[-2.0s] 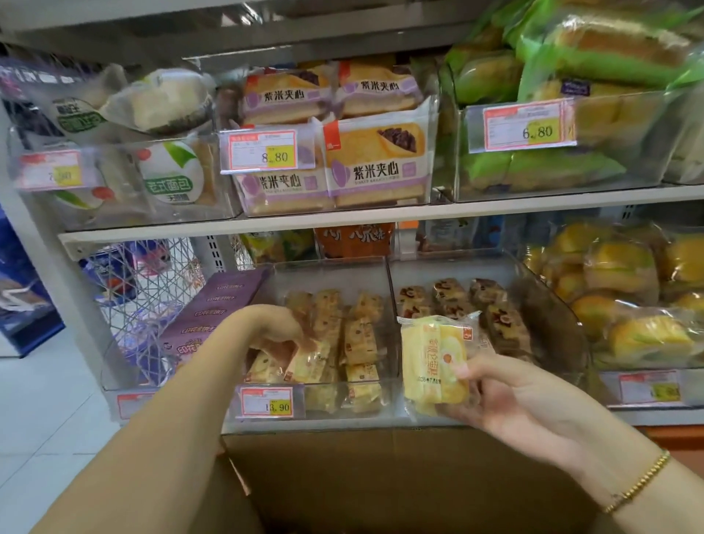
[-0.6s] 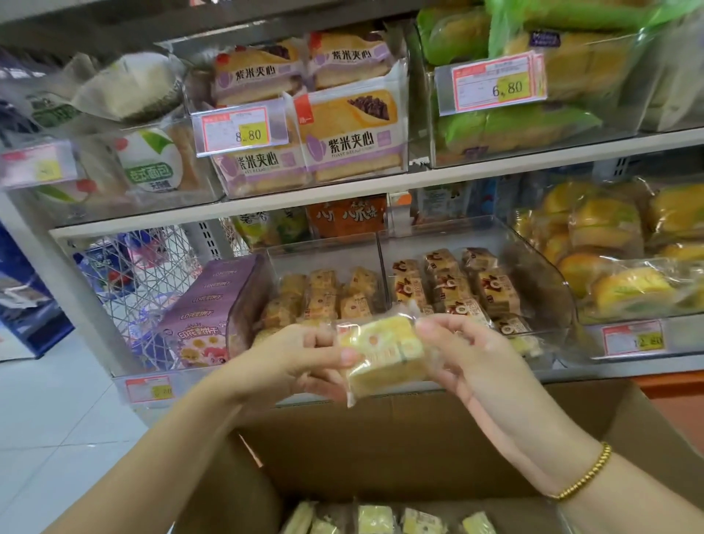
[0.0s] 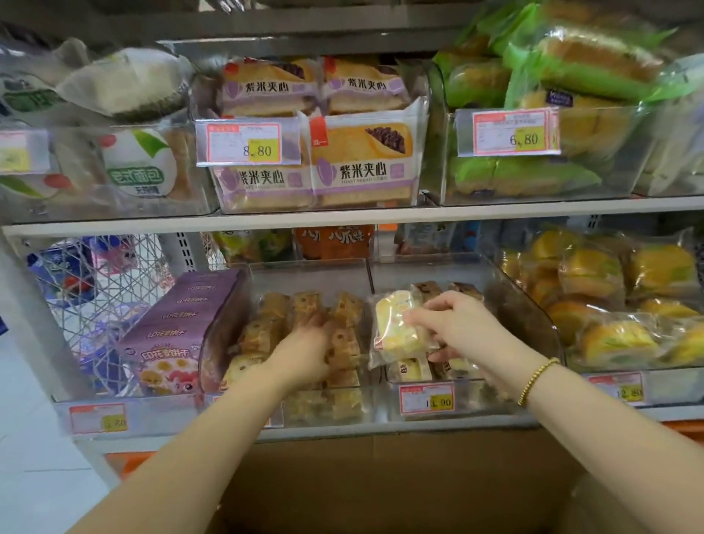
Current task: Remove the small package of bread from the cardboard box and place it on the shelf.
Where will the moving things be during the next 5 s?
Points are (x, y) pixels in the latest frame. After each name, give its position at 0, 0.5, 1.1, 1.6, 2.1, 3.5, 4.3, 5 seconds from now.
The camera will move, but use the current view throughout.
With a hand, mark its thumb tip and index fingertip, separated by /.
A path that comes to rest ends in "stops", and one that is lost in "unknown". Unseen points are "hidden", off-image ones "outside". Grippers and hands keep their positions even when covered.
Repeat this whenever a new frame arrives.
yellow-label bread packet: (397, 325) (356, 339) (342, 369) (343, 364) (341, 364) hidden hidden (343, 369)
left hand: (335, 364)/(341, 326) (331, 339)/(340, 319) (325, 348)/(330, 346) (356, 403)/(345, 380) (347, 420)/(328, 369) outside outside outside
right hand: (400, 315)/(414, 309) (342, 315)/(355, 315) (356, 343)/(355, 348) (354, 350)/(348, 359) (345, 358)/(336, 359) outside outside outside

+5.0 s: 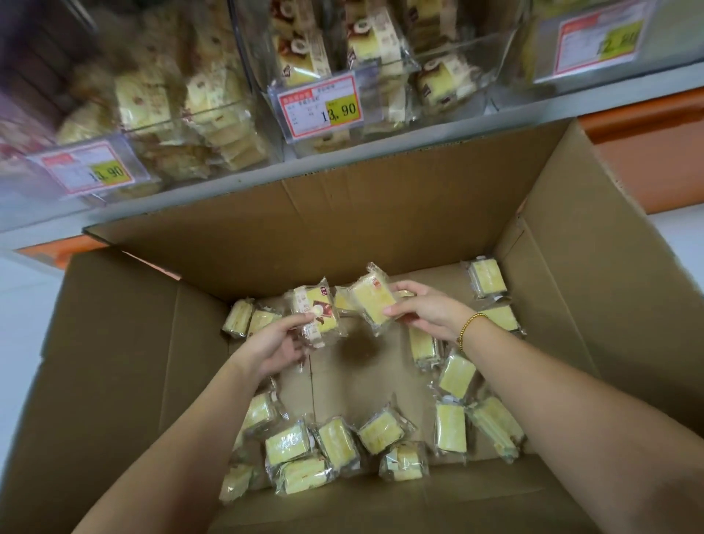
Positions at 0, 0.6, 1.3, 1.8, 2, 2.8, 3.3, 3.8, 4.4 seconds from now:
brown-label bread packet: (316, 310) (250, 230) (141, 208) (81, 116) outside (53, 140) (170, 167) (450, 30) (444, 40)
yellow-label bread packet: (373, 297) (338, 205) (249, 233) (132, 98) (66, 13) (94, 10) stops
left hand: (316, 319)/(320, 316) (213, 237)/(299, 237) outside/(146, 172) outside/(31, 90) outside outside/(17, 129) (95, 166)/(88, 131) (297, 61)/outside (318, 138)/(307, 42)
right hand: (384, 316)/(381, 292) (349, 238)/(340, 185) (234, 166)/(251, 203) (87, 131)/(100, 166) (43, 3)/(63, 51) outside (34, 93)/(12, 50) outside/(442, 1) outside

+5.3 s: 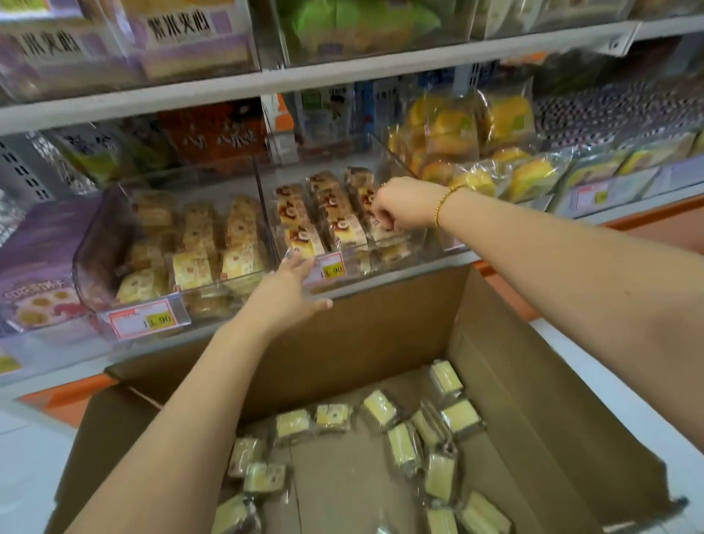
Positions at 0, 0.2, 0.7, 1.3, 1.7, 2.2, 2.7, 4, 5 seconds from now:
yellow-label bread packet: (333, 416) (333, 416) (333, 416) (333, 416) (333, 416) (339, 413) (353, 430) (242, 254) (223, 242)
brown-label bread packet: (381, 408) (381, 408) (381, 408) (381, 408) (379, 407) (383, 413) (382, 414) (319, 218) (292, 187)
left hand: (333, 299)/(313, 248) (331, 300)/(314, 250) (328, 296)/(313, 247) (324, 445)/(325, 450) (342, 405)/(333, 430) (348, 411)/(324, 420) (367, 436)/(358, 436) (249, 265)/(251, 260) (226, 252)/(227, 248)
right hand: (398, 213)/(392, 227) (397, 220)/(397, 231) (384, 216)/(380, 216) (384, 401)/(388, 384) (379, 422)/(389, 403) (411, 405)/(381, 397) (374, 410)/(400, 409) (327, 234)/(318, 222) (225, 175)/(234, 172)

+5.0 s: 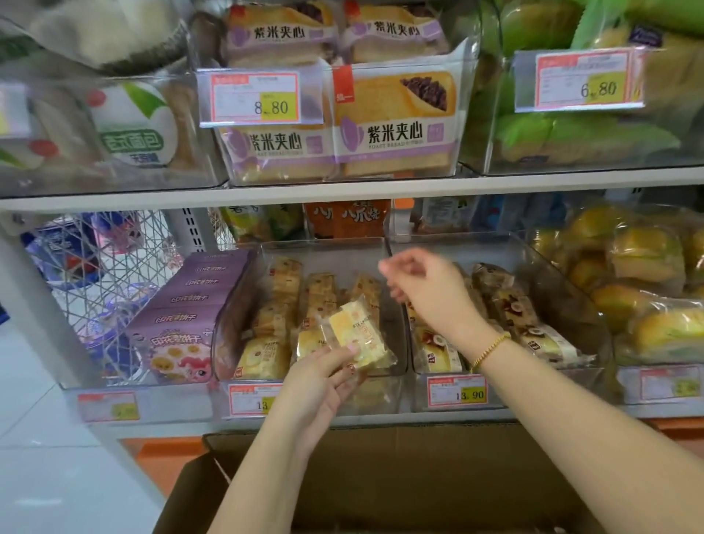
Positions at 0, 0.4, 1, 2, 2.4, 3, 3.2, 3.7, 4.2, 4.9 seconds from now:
yellow-label bread packet: (359, 336) (347, 329) (322, 281) (318, 273) stops
brown-label bread packet: (428, 280) (415, 267) stops
yellow-label bread packet: outside outside outside outside outside outside outside outside outside (441, 502)
brown-label bread packet: outside outside outside outside outside outside outside outside outside (496, 516)
left hand: (364, 352)/(359, 341) (335, 374)/(327, 333) (284, 357)/(284, 353) (304, 424)/(289, 461) outside outside outside outside outside outside/(463, 499)
right hand: (378, 266)/(383, 263) (347, 349)/(347, 308) (315, 276)/(327, 285) (338, 439)/(352, 464) outside/(389, 531) outside outside outside outside (498, 512)/(491, 512)

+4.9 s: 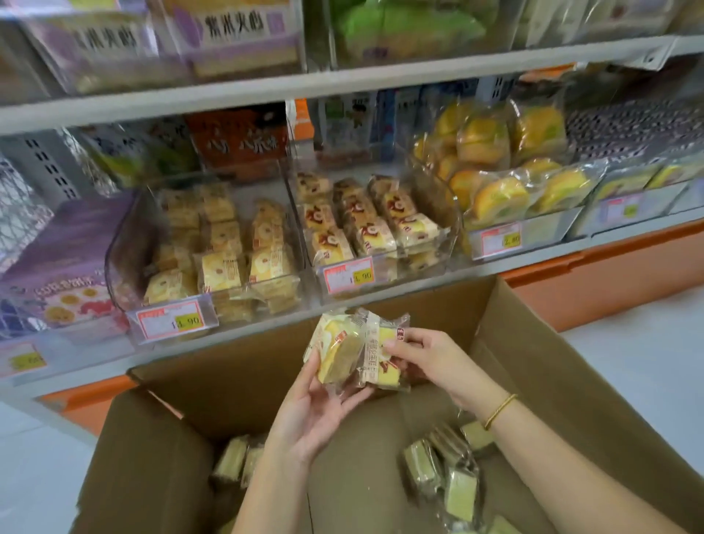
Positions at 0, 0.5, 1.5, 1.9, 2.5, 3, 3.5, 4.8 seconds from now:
yellow-label bread packet: (337, 347) (296, 225) (303, 224) (286, 227) (240, 263) (255, 177) (256, 197) (250, 191)
brown-label bread packet: (384, 352) (382, 186) (344, 174) stops
left hand: (333, 360)/(357, 345) (294, 225)/(298, 230) (299, 222)/(298, 226) (283, 233)/(280, 222) (202, 227)/(222, 236) (209, 292)/(208, 281) (207, 290)/(209, 279) (202, 286)/(203, 273)
right hand: (384, 348)/(382, 351) (384, 193)/(381, 200) (346, 175)/(356, 157) (320, 197)/(305, 190) (246, 261)/(242, 264) (243, 181)/(245, 183) (260, 189)/(263, 190) (239, 197)/(233, 175)

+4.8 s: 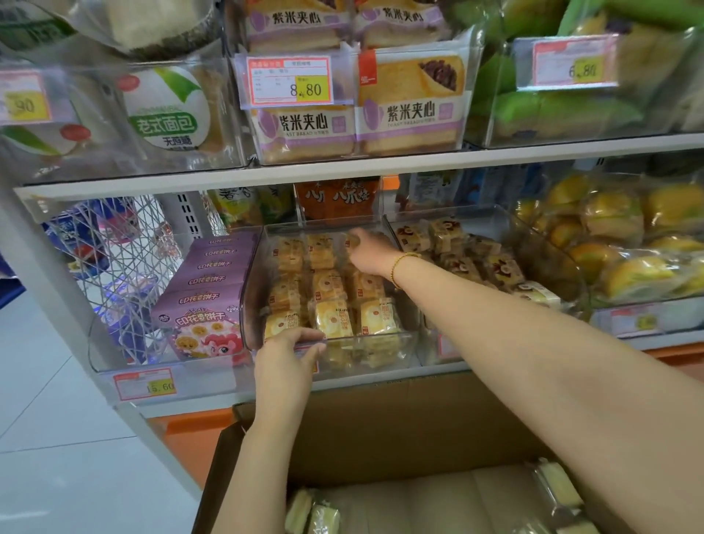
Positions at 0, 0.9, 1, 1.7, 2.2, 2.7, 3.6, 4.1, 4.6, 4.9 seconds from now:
yellow-label bread packet: (298, 511) (303, 507) (301, 507) outside outside (398, 466) (434, 385) (288, 298) (295, 275) (294, 293)
yellow-label bread packet: (324, 521) (324, 521) (324, 521) outside outside (440, 481) (500, 424) (425, 322) (336, 272) (328, 275)
left hand: (323, 338)/(324, 325) (316, 532)/(288, 508) (318, 530)/(291, 508) outside outside (400, 461)/(412, 469) (424, 378)/(425, 370) (295, 304)/(289, 309) (294, 271)/(267, 262) (301, 301)/(295, 276)
right hand: (355, 252)/(348, 231) outside/(453, 509) outside/(457, 505) outside outside (445, 508)/(435, 470) (524, 454)/(490, 425) (438, 327)/(440, 305) (331, 250)/(347, 248) (318, 294)/(336, 263)

